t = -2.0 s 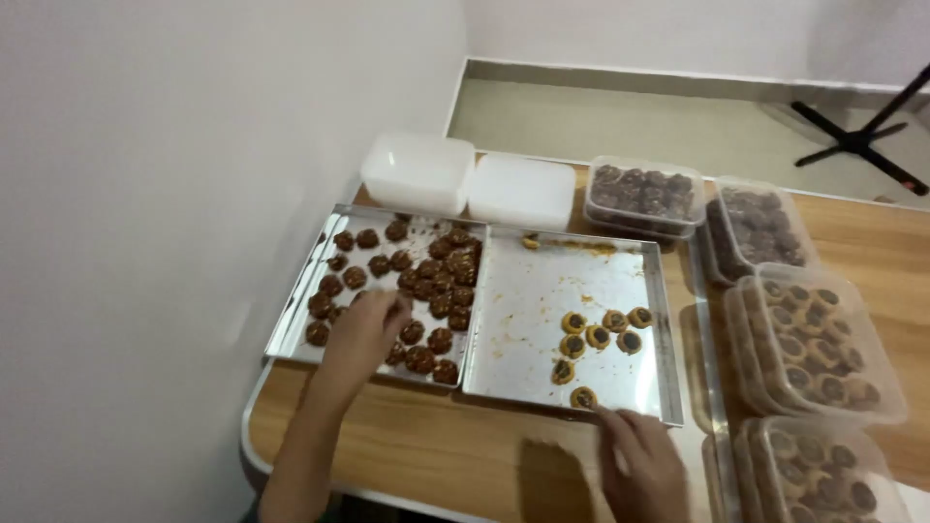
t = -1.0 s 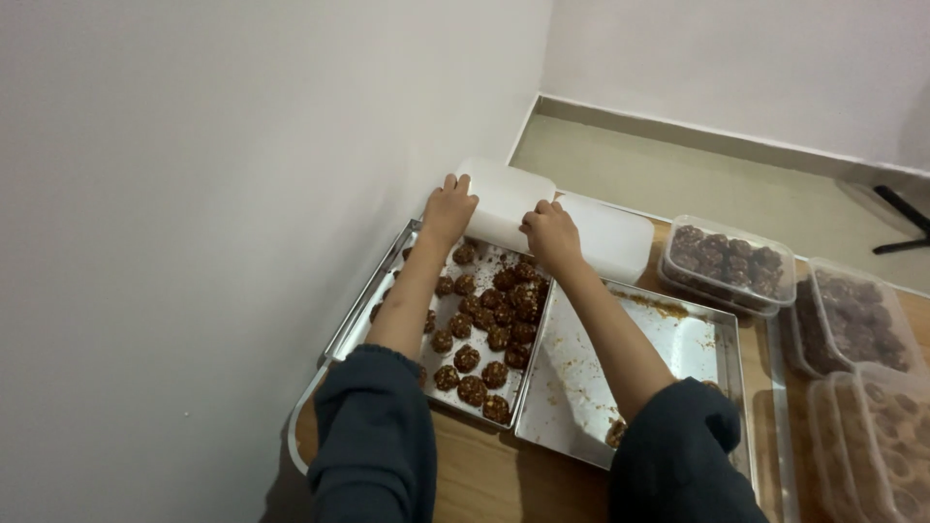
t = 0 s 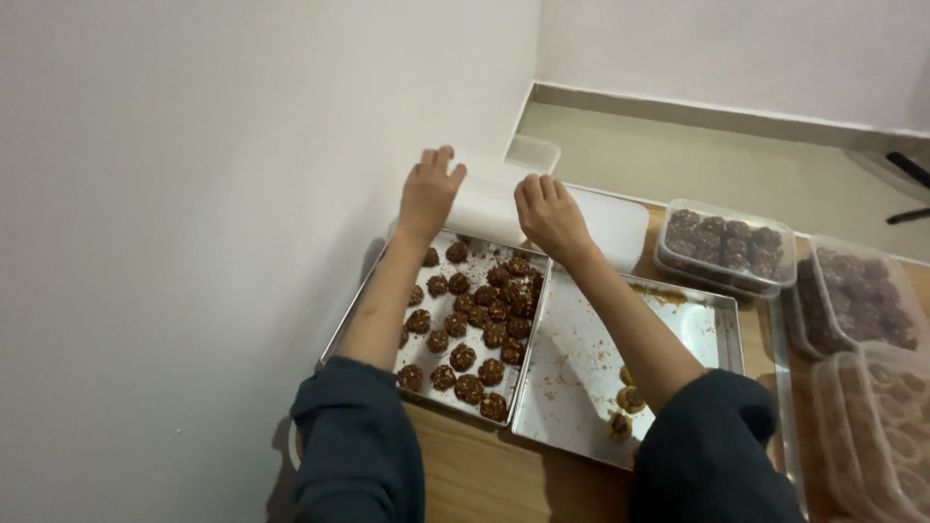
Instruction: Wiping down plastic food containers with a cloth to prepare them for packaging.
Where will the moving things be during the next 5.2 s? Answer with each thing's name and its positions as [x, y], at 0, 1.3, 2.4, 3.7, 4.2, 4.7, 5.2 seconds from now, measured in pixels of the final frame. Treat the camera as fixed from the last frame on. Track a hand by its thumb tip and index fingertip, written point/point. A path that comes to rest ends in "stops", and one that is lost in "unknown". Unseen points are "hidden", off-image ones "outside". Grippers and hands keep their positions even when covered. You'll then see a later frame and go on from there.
clear plastic container: [498, 164] [473, 464] [503, 453] stops
clear plastic lid: [604, 225] [604, 225] [604, 225] [604, 225] [600, 212] [627, 181] [677, 383]
left hand: [447, 177]/[454, 168] [391, 468]/[393, 457] [498, 315]/[507, 306] [544, 223]/[562, 222] [565, 229]/[575, 228] [576, 197]/[591, 195] [621, 309]/[607, 318]
right hand: [528, 193]/[525, 184] outside [602, 445]/[589, 436] [589, 497]/[607, 459] [598, 503]/[606, 462] [616, 486]/[621, 464] [693, 503]/[730, 461]

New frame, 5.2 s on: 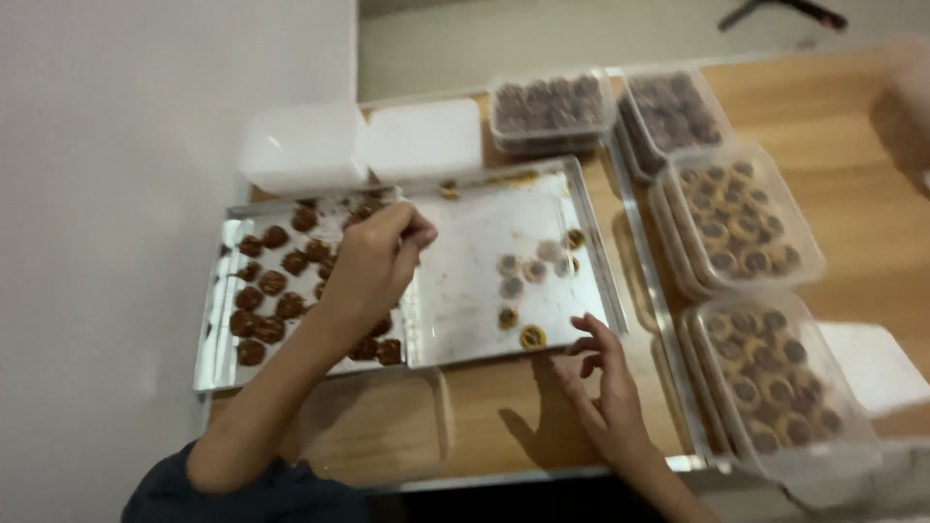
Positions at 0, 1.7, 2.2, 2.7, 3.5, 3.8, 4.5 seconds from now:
clear plastic container: [373, 426] [373, 426] [330, 442] [518, 397] [516, 343] [492, 344] [492, 338]
clear plastic lid: [491, 283] [558, 408] stops
white wiping cloth: [872, 366] [872, 366] [921, 388] [588, 384] [482, 356] [491, 388] [507, 360]
right hand: [562, 369]/[583, 320] [872, 349]/[912, 364] [921, 376]/outside [631, 414]/[631, 369] [488, 400]/[480, 349] [512, 459]/[464, 398] [520, 406]/[497, 383]

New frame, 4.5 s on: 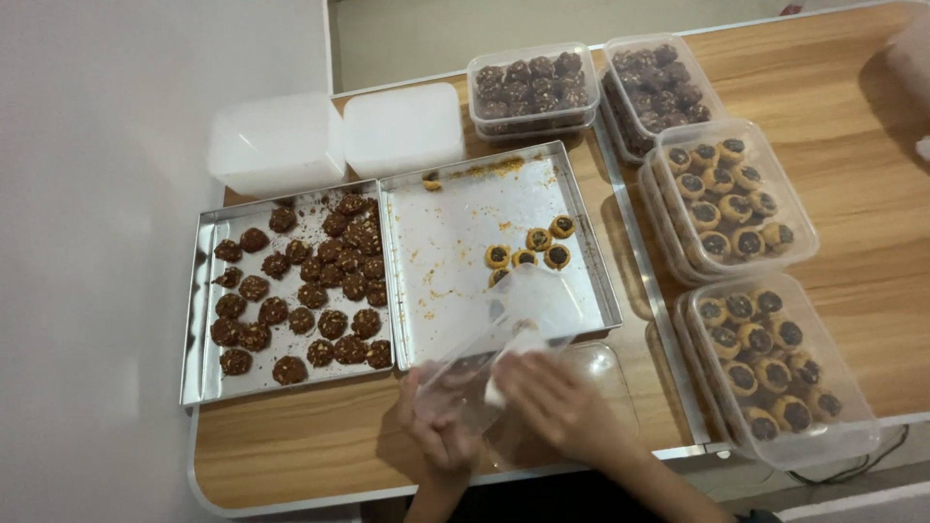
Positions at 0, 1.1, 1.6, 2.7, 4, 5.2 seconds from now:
clear plastic container: [497, 349] [517, 362] [508, 358] [504, 343] [498, 321] [506, 362]
white wiping cloth: [511, 363] [530, 314] [529, 330] [483, 399] [536, 382] [524, 351]
left hand: [438, 415]/[413, 378] [478, 419]/[455, 380] [464, 422]/[440, 377] [497, 424]/[478, 419] [423, 371]/[436, 381] [429, 407]/[448, 420]
right hand: [525, 404]/[501, 383] [556, 378]/[516, 341] [556, 382]/[516, 341] [501, 419]/[487, 428] [548, 366]/[528, 354] [539, 393]/[512, 372]

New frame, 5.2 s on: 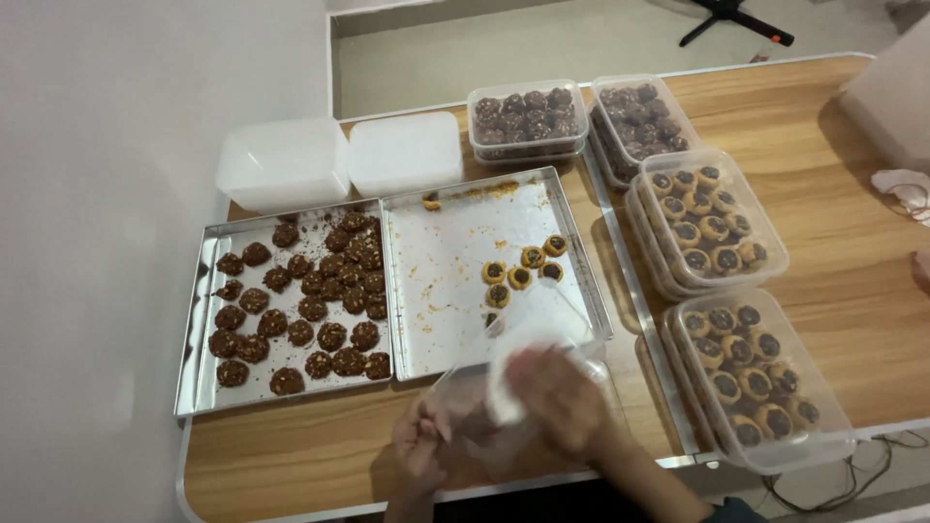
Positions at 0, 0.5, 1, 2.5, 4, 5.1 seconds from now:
clear plastic container: [501, 378] [522, 394] [514, 389] [489, 357] [511, 364] [497, 358]
white wiping cloth: [520, 363] [557, 333] [553, 332] [537, 356] [555, 367] [538, 317]
left hand: [426, 419]/[445, 433] [464, 442]/[473, 459] [456, 434]/[471, 447] [407, 397]/[430, 414] [426, 378]/[433, 351] [428, 398]/[429, 365]
right hand: [535, 404]/[509, 383] [572, 369]/[543, 348] [571, 361]/[547, 340] [560, 391]/[528, 363] [622, 329]/[575, 312] [565, 362]/[537, 329]

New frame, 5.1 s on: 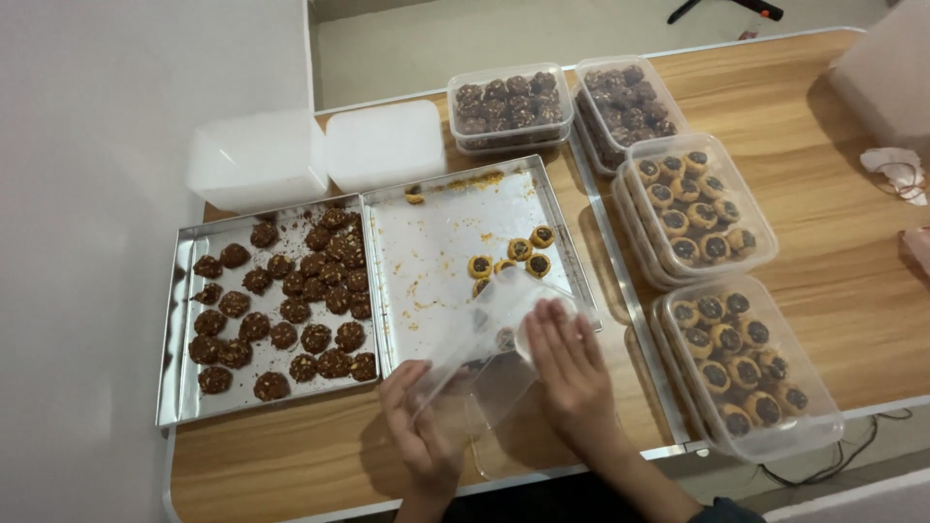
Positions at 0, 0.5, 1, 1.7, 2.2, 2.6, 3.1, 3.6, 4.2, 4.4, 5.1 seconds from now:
clear plastic container: [491, 356] [491, 356] [507, 342] [507, 375] [510, 368] [506, 341] [486, 366] [491, 362] [487, 365] [490, 355] [493, 356]
white wiping cloth: [532, 312] [528, 368] [484, 362] [522, 314] [520, 308] [465, 385] [499, 356] [529, 320] [523, 322] [527, 329] [529, 307]
left hand: [421, 400]/[421, 366] [416, 403]/[413, 367] [441, 396]/[442, 362] [451, 401]/[464, 364] [453, 402]/[466, 364] [426, 407]/[430, 368] [412, 433]/[415, 383] [419, 430]/[422, 376] [408, 431]/[414, 384] [419, 426]/[423, 382] [419, 421]/[428, 370]
right hand: [560, 358]/[531, 325] [549, 372]/[539, 343] [484, 407]/[464, 380] [549, 363]/[509, 334] [509, 372]/[506, 334] [469, 456]/[440, 418] [512, 394]/[482, 364] [531, 350]/[514, 326] [520, 378]/[494, 350] [504, 379]/[489, 341] [538, 340]/[533, 314]

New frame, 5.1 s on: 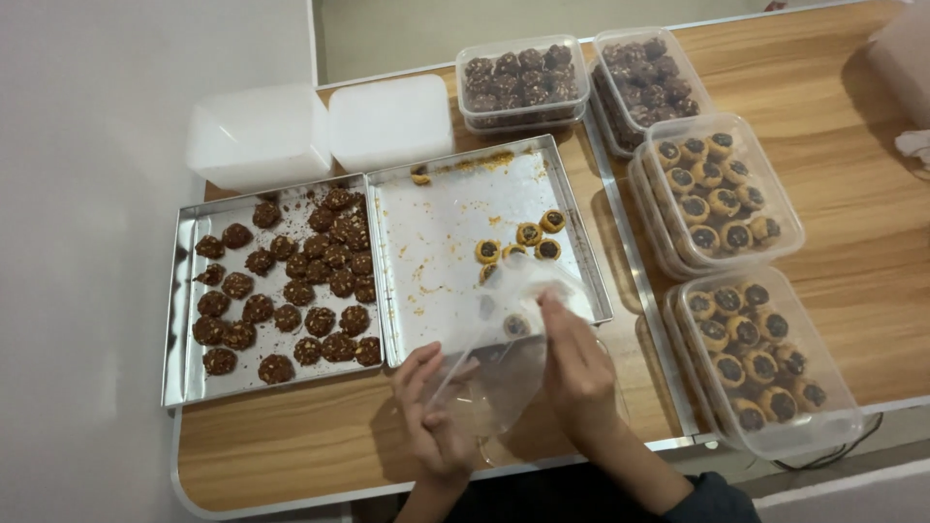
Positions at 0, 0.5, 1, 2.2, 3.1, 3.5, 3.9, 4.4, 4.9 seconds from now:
clear plastic container: [501, 346] [513, 360] [496, 360] [504, 356] [467, 352] [474, 358] [488, 352] [512, 360] [506, 365]
white wiping cloth: [541, 295] [540, 294] [518, 293] [512, 335] [455, 395] [484, 357] [472, 404] [531, 319] [528, 337]
left hand: [425, 411]/[434, 358] [437, 418]/[455, 366] [426, 422]/[446, 366] [475, 429]/[491, 400] [442, 453]/[441, 406] [433, 463]/[444, 420] [489, 455]/[481, 393] [487, 406]/[501, 414] [485, 402]/[490, 421]
right hand: [548, 330]/[545, 303] [549, 331]/[517, 323] [550, 336]/[526, 305] [548, 331]/[536, 312] [468, 440]/[440, 423] [492, 415]/[468, 389] [507, 409]/[483, 402] [585, 306]/[556, 284] [572, 357]/[569, 342]

